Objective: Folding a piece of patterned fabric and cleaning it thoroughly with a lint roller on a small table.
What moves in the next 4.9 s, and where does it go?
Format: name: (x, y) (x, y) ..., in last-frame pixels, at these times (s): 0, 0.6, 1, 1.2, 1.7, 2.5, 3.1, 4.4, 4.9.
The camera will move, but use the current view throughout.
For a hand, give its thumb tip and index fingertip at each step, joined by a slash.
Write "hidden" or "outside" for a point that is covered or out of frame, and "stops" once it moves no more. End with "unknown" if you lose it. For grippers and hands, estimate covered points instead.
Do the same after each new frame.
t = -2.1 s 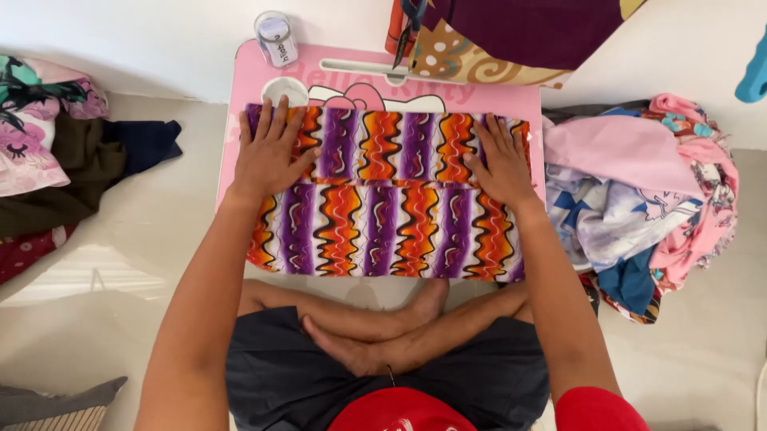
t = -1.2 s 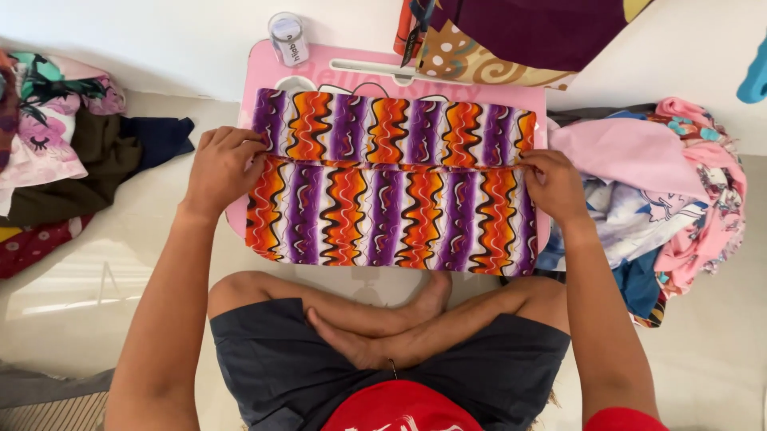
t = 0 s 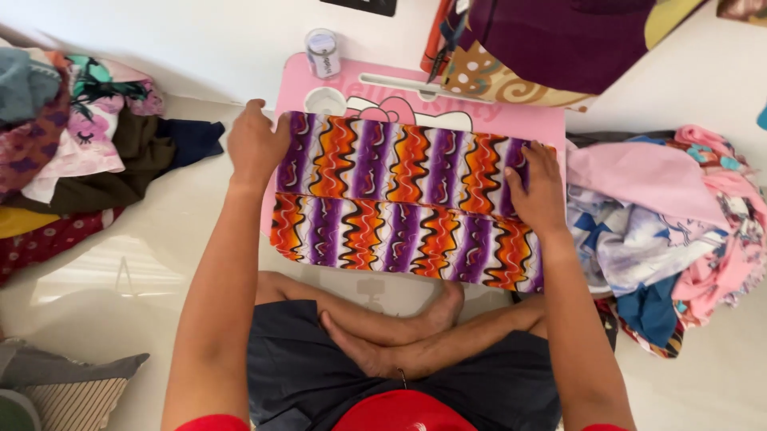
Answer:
blue-handled lint roller: (762, 117) (762, 117) (762, 117) (762, 117) (762, 117) (762, 117) (762, 117) (762, 117) outside
left hand: (286, 118)/(262, 104) (321, 141)/(308, 116) (340, 143)/(316, 113) (339, 143)/(313, 110) (334, 139)/(309, 110) (279, 172)/(273, 175) (282, 173)/(264, 166) (328, 161)/(292, 121) (323, 159)/(292, 119)
right hand: (506, 170)/(523, 151) (490, 169)/(517, 143) (492, 158)/(516, 132) (494, 157)/(516, 129) (499, 158)/(518, 131) (541, 205)/(538, 202) (542, 210)/(540, 197) (509, 170)/(553, 149) outside

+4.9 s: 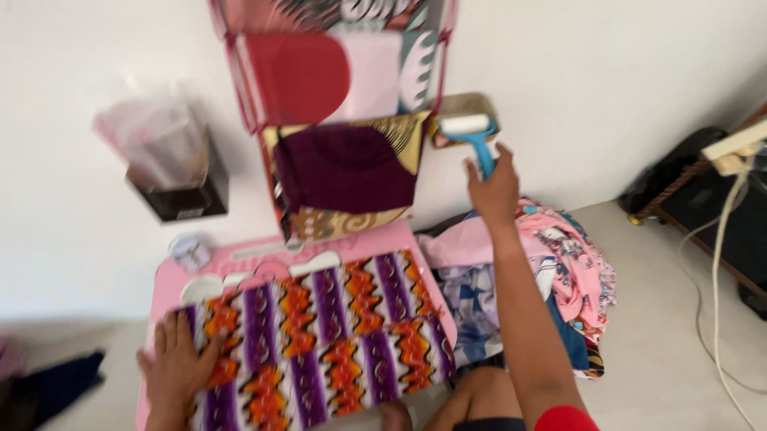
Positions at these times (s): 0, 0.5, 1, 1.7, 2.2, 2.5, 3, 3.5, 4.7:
purple and orange patterned fabric: (314, 347) (312, 336) (308, 337) (301, 344) stops
blue-handled lint roller: (475, 139) (388, 196) (285, 283) (308, 290) (330, 284) (362, 268) (195, 315) (396, 253) (405, 276)
left hand: (221, 338)/(179, 316) (214, 330)/(172, 319) (208, 329)/(174, 320) (179, 336)/(155, 330) (179, 351)/(155, 342) (174, 350)/(154, 344) (169, 364)/(154, 336) (174, 361)/(169, 340) (169, 363)/(158, 341)
right hand: (468, 163)/(497, 145) (411, 220)/(412, 204) (310, 279)/(298, 270) (332, 287)/(321, 276) (355, 281)/(343, 271) (389, 269)/(378, 256) (222, 306)/(209, 294) (420, 251)/(412, 235) (432, 275)/(422, 263)

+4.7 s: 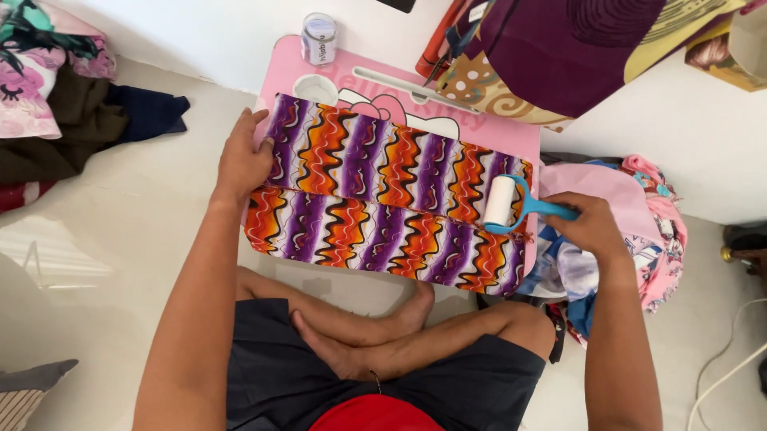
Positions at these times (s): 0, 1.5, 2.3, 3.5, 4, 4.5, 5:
purple and orange patterned fabric: (391, 198) (378, 196) (386, 200) (391, 201) (406, 201) (401, 202) (398, 205)
blue-handled lint roller: (520, 205) (311, 116) (284, 139) (349, 130) (546, 190) (480, 188) (551, 236)
left hand: (269, 142)/(265, 113) (268, 159)/(232, 124) (253, 175)/(237, 153) (281, 197)/(273, 188) (290, 188)/(279, 183) (353, 158)/(335, 121) (356, 162)/(332, 121)
right hand: (549, 221)/(547, 203) (348, 128)/(339, 109) (320, 148)/(312, 130) (381, 143)/(373, 120) (571, 208)/(572, 191) (501, 203)/(495, 186) (568, 265)/(572, 245)

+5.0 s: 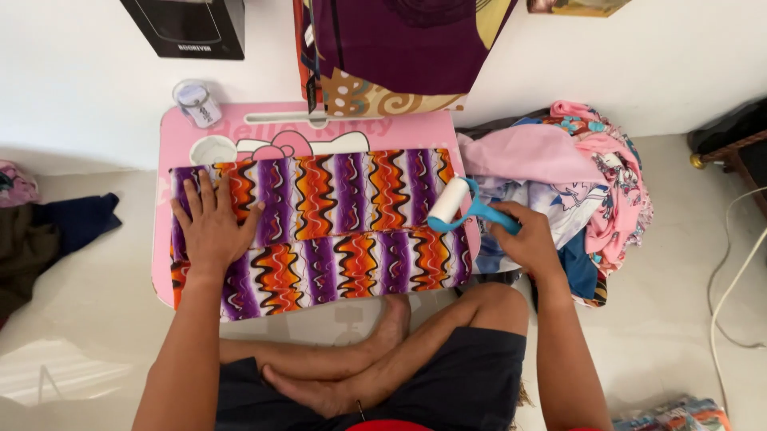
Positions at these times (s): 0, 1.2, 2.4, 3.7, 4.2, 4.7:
purple and orange patterned fabric: (321, 230) (320, 236) (320, 231) (319, 244) (319, 196) (323, 195)
blue-handled lint roller: (466, 207) outside (595, 41) stops
left hand: (259, 208)/(224, 178) (251, 217)/(214, 186) (213, 317)/(203, 319) (178, 337)/(178, 330) (173, 164)/(173, 174) (177, 164)/(168, 171)
right hand: (493, 228)/(490, 208) (604, 28)/(622, 14) (447, 257)/(471, 242) (483, 284)/(467, 278) (441, 153)/(445, 157) (442, 152)/(443, 153)

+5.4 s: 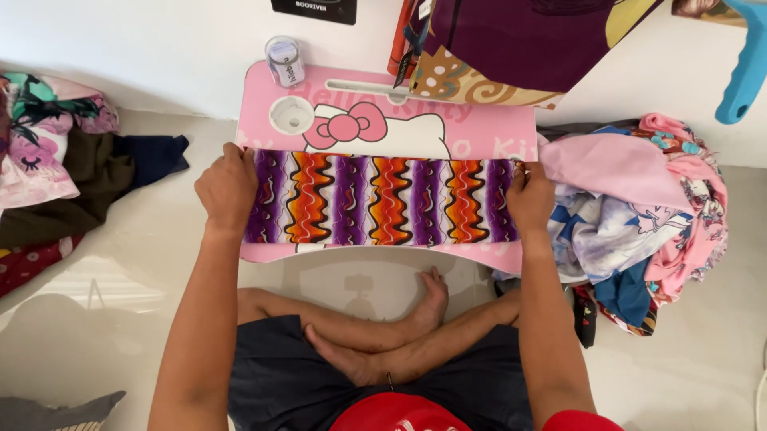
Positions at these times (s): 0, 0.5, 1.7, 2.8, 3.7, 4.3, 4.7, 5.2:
blue-handled lint roller: (749, 57) (749, 57) (749, 57) (558, 137) (450, 162) (449, 172) (417, 176) (508, 188)
left hand: (247, 153)/(236, 164) (248, 147)/(228, 141) (289, 179)/(238, 159) (245, 209)/(230, 192) (313, 196)/(289, 165) stops
right hand: (519, 172)/(522, 168) (522, 170)/(546, 155) (467, 191)/(510, 160) (584, 184)/(594, 154) (479, 166)/(468, 151) (482, 182)/(472, 163) (445, 183)/(436, 166) (540, 209)/(535, 188)

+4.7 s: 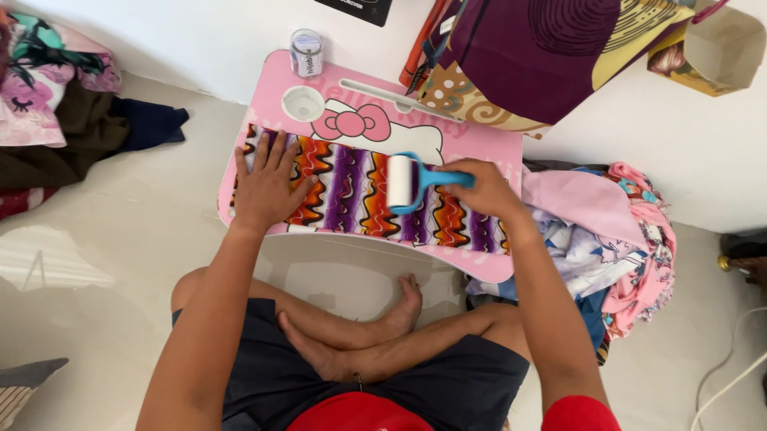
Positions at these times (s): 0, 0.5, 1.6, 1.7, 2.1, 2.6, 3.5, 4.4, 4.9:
blue-handled lint roller: (419, 181) (500, 206) (430, 223) (418, 210) (417, 161) (458, 189) (436, 211) (406, 188) (506, 189)
left hand: (313, 176)/(297, 145) (317, 178)/(299, 147) (364, 204)/(368, 166) (364, 204)/(368, 167) (368, 207)/(367, 173) (382, 210)/(370, 171) (381, 206)/(369, 169) (365, 188)/(366, 164) (370, 192)/(368, 167)
right hand: (447, 190)/(441, 172) (528, 229)/(527, 208) (438, 254)/(443, 227) (423, 242)/(431, 218) (435, 187)/(434, 163) (490, 196)/(480, 181) (469, 219)/(458, 204) (440, 189)/(424, 177) (537, 203)/(530, 185)

